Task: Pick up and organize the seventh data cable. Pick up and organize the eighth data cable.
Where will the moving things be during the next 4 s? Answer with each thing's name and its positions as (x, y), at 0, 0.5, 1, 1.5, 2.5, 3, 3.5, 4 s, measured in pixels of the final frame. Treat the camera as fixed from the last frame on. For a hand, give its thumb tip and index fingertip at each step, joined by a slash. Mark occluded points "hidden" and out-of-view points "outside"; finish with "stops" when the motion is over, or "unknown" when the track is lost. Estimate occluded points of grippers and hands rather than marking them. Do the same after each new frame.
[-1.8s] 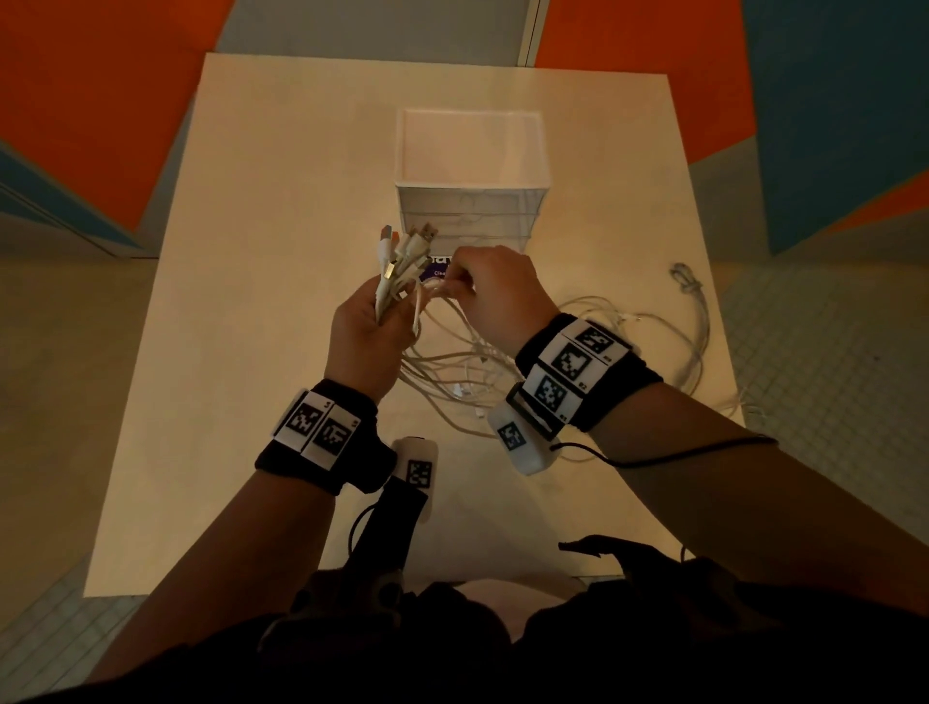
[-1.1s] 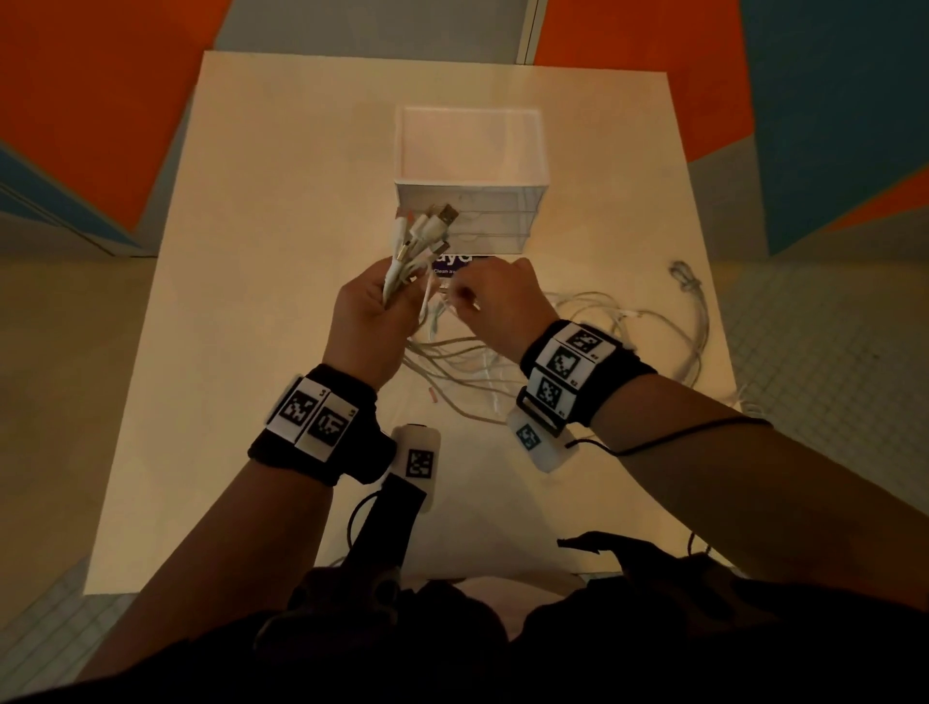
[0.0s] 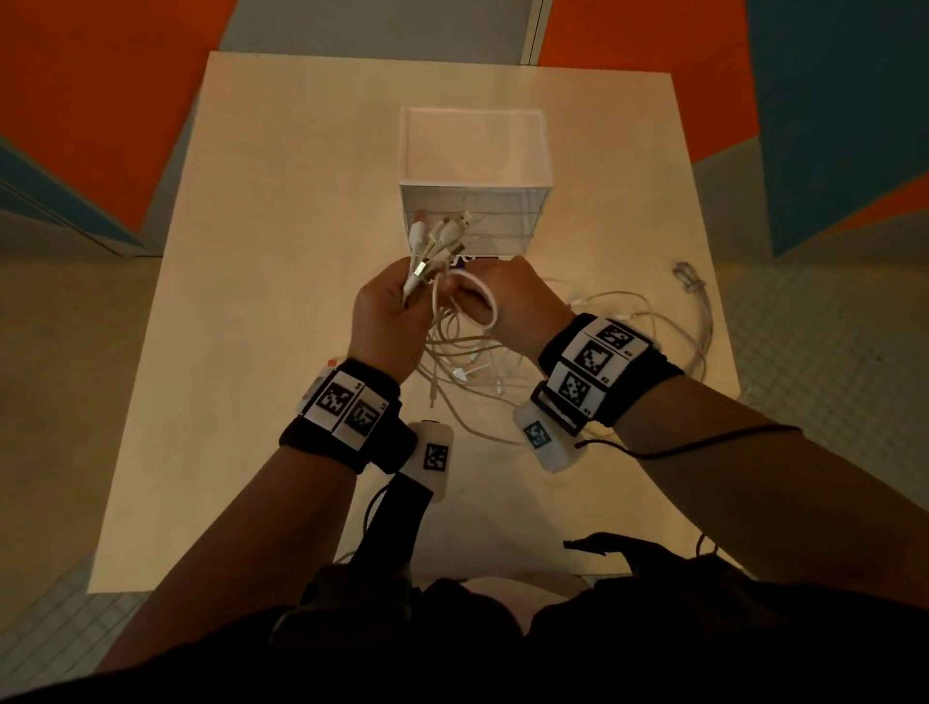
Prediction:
bundle of white USB cables: (428, 261) (372, 195) (426, 265) (416, 264) (418, 276) (430, 294) (347, 264) (420, 295)
white data cable: (479, 290) (463, 254) (477, 284) (470, 290) (485, 294) (476, 302) (469, 292) (494, 289)
left hand: (446, 278)/(450, 275) (405, 206)/(402, 236) (440, 287)/(422, 312) (441, 280)/(433, 306) (445, 293)/(429, 311) (448, 314)/(428, 334) (370, 272)/(361, 293) (445, 312)/(433, 333)
right hand: (441, 290)/(447, 304) (497, 328)/(500, 332) (471, 296)/(470, 301) (459, 311)/(458, 318) (476, 299)/(489, 317) (467, 296)/(463, 306) (508, 318)/(515, 326) (497, 288)/(505, 302)

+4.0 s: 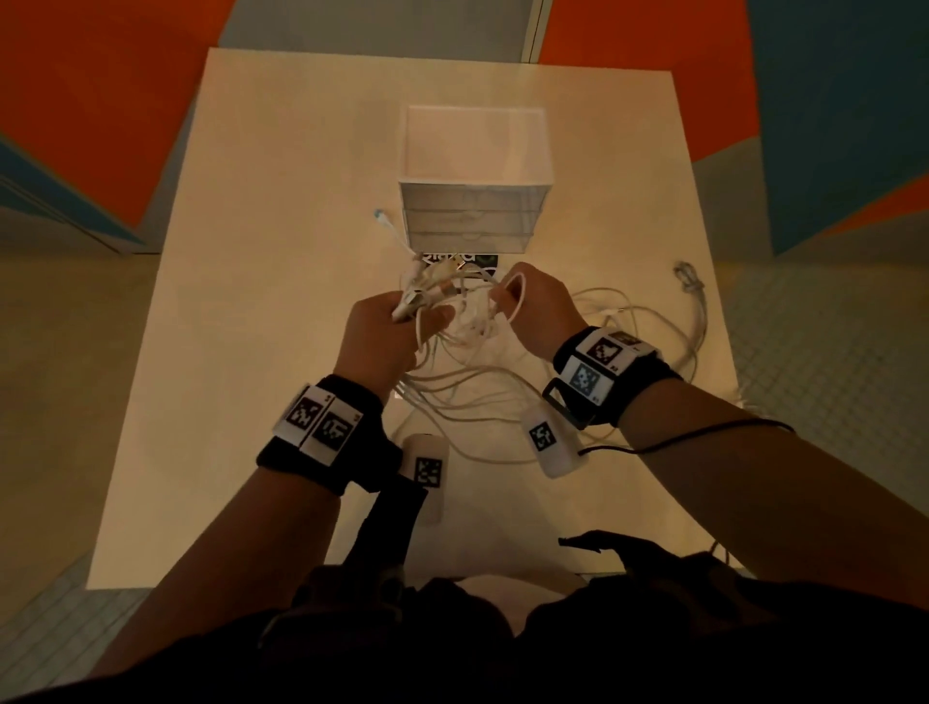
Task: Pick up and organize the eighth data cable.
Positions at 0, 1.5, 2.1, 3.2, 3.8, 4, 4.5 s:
bundle of white USB cables: (420, 293) (422, 281) (412, 276) (363, 268) (367, 247) (331, 247) (384, 232)
white data cable: (493, 287) (485, 293) (473, 290) (536, 352) (510, 331) (553, 318) hidden
left hand: (444, 310)/(432, 331) (441, 294)/(426, 317) (437, 284)/(428, 306) (397, 299)/(382, 304) (381, 268)/(408, 276) (348, 267)/(372, 276) (406, 247)/(432, 263)
right hand: (497, 286)/(504, 300) (468, 275)/(457, 289) (461, 280)/(452, 290) (636, 338)/(636, 335) (505, 320)/(484, 324) (617, 289)/(596, 282) (412, 398)/(398, 379)

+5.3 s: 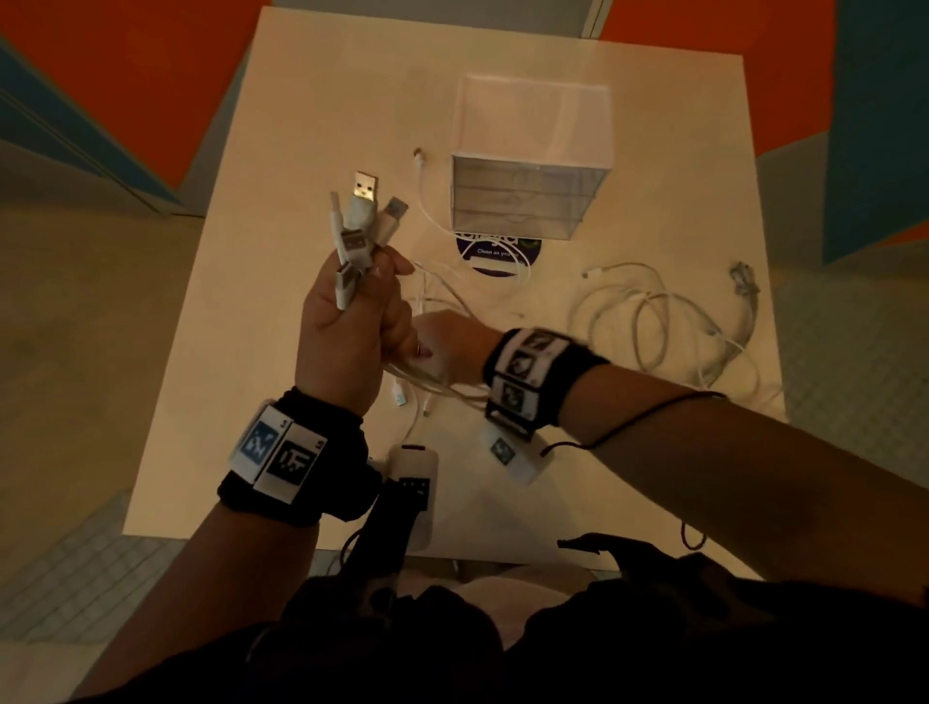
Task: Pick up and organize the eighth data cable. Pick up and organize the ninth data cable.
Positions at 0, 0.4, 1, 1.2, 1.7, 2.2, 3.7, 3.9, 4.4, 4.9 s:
bundle of white USB cables: (357, 250) (346, 285) (395, 252) (422, 244) (389, 198) (351, 174) (376, 148) (397, 156) (402, 173) (451, 191)
white data cable: (433, 298) (428, 291) (450, 254) (467, 240) (497, 263) (528, 253) (499, 251) (488, 277) (542, 237) (542, 206)
left hand: (381, 259)/(401, 277) (371, 298)/(386, 316) (413, 261)/(434, 241) (441, 257)/(468, 275) (429, 208)/(457, 220) (394, 187)/(436, 206) (421, 165)/(453, 177) (442, 167)/(479, 177) (436, 185)/(462, 185) (480, 207)/(491, 222)
right hand: (413, 353)/(419, 358) (392, 380)/(394, 366) (444, 263)/(449, 254) (458, 243)/(465, 229) (468, 343)/(434, 349) (537, 248)/(533, 262) (522, 238)/(506, 228) (480, 303)/(463, 314) (546, 221)/(534, 228) (508, 203)/(503, 189)

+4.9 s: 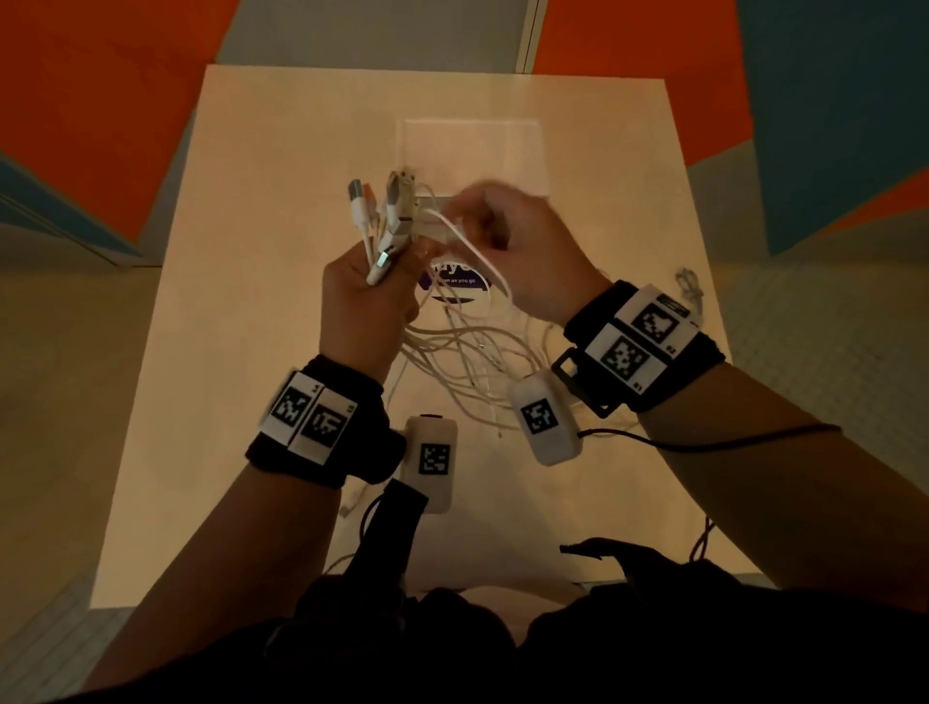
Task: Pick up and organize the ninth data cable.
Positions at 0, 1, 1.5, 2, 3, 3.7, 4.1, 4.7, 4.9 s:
bundle of white USB cables: (389, 235) (364, 241) (435, 273) (372, 251) (364, 248) (369, 244) (361, 230) (329, 210) (372, 237)
white data cable: (467, 247) (479, 281) (497, 287) (458, 289) (449, 297) (450, 294) (439, 294) (436, 282) (445, 297)
left hand: (419, 247)/(431, 260) (398, 248)/(396, 271) (455, 284)/(453, 264) (413, 262)/(418, 259) (410, 259)/(412, 261) (405, 262)/(403, 266) (399, 252)/(394, 261) (382, 226)/(376, 242) (410, 254)/(405, 263)
right hand: (445, 241)/(439, 229) (477, 271)/(487, 274) (448, 278)/(445, 297) (461, 302)/(442, 292) (449, 313)/(449, 312) (451, 315)/(434, 305) (431, 352)/(420, 332) (462, 316)/(445, 302) (439, 316)/(422, 312)

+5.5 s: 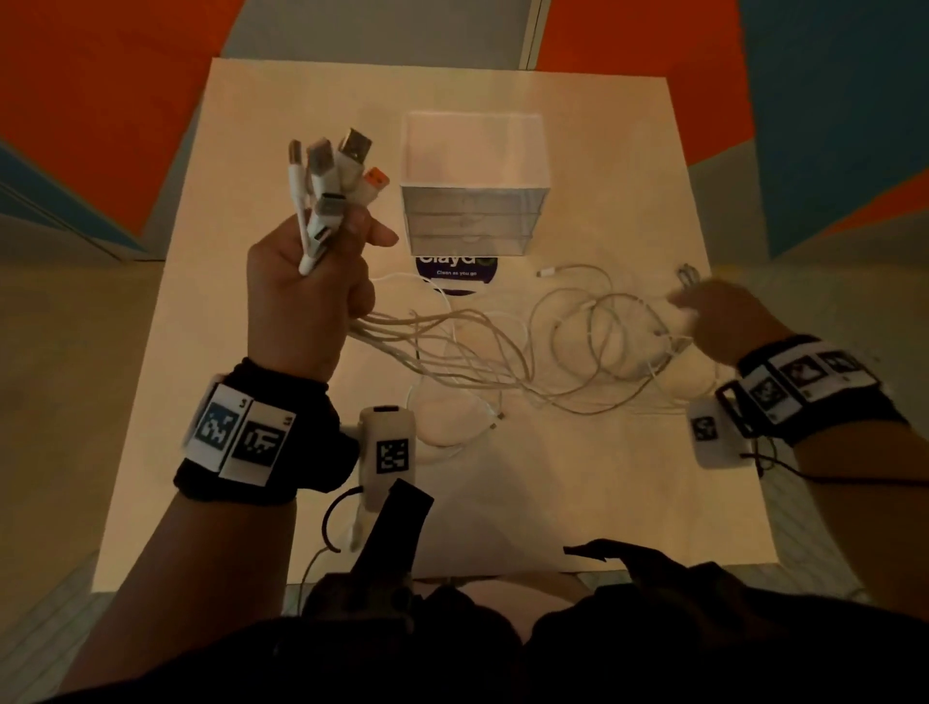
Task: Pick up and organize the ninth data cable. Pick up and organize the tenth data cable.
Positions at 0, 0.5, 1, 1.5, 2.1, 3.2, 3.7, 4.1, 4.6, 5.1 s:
bundle of white USB cables: (325, 208) (316, 204) (271, 214) (326, 274) (317, 280) (349, 250) (346, 225) (232, 200) (429, 224) (372, 192)
white data cable: (457, 428) (457, 428) (457, 428) (452, 444) (466, 360) (423, 280) (456, 320) (549, 271) (463, 236) (430, 258)
left hand: (359, 213)/(389, 238) (360, 199)/(386, 244) (311, 212)/(339, 259) (358, 273)/(380, 310) (344, 280)/(368, 317) (369, 238)/(402, 284) (376, 230)/(409, 249) (292, 190)/(304, 200) (466, 249)/(450, 277) (426, 217)/(433, 210)
right hand: (692, 320)/(670, 301) (453, 344)/(450, 348) (536, 367)/(533, 381) (449, 449)/(453, 459) (460, 384)/(488, 373) (439, 295)/(440, 306) (452, 324)/(444, 323) (581, 283)/(576, 301) (473, 223)/(465, 239) (431, 294)/(419, 295)

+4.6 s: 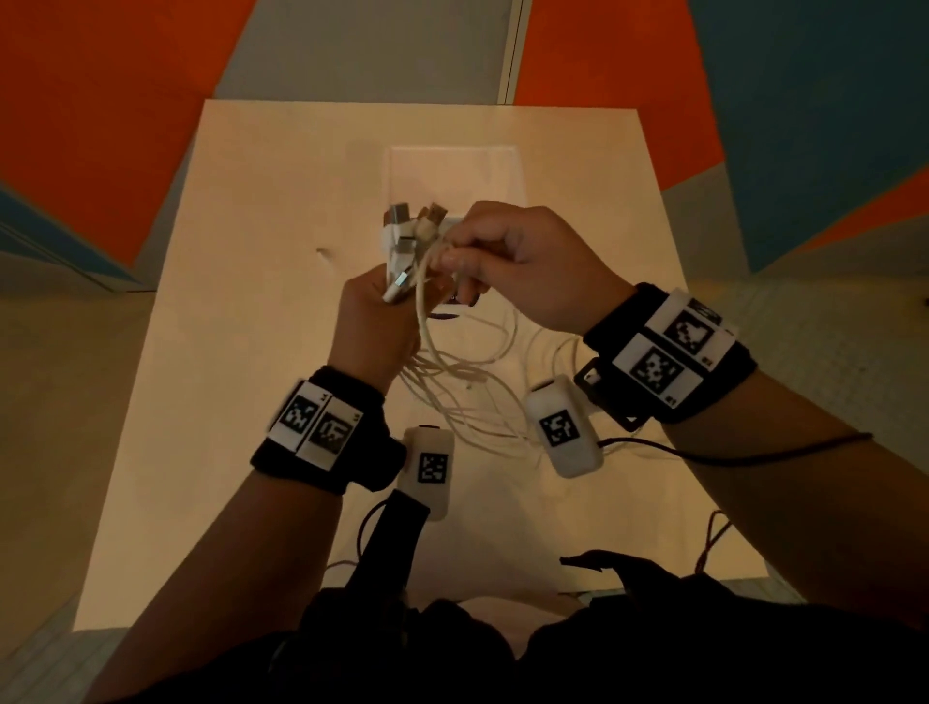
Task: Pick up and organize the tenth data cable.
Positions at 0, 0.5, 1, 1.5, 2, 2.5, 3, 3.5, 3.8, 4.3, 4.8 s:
bundle of white USB cables: (408, 254) (351, 227) (308, 240) (366, 242) (300, 210) (283, 265) (254, 313) (224, 392) (227, 377) (283, 289) (391, 261)
white data cable: (431, 269) (402, 291) (447, 199) (412, 215) (378, 264) (586, 297) hidden hidden hidden hidden hidden
thin white data cable: hidden hidden hidden hidden hidden (438, 301) (438, 301) (361, 337) (350, 347) (379, 347) hidden
left hand: (443, 277)/(430, 304) (403, 249)/(409, 243) (363, 250)/(359, 222) (410, 254)/(409, 252) (361, 204)/(366, 209) (322, 299)/(300, 314) (292, 300)/(313, 357) (255, 388)/(268, 417) (234, 366)/(280, 368) (322, 275)/(340, 296) (397, 244)/(417, 301)
right hand: (447, 254)/(441, 268) (412, 320)/(400, 322) (459, 247)/(477, 268) (432, 230)/(420, 220) (439, 289)/(406, 271) (644, 304)/(631, 314) (485, 248)/(467, 247) (338, 445)/(314, 437) (324, 401)/(332, 407) (403, 352)/(402, 359) (401, 364)/(406, 374)

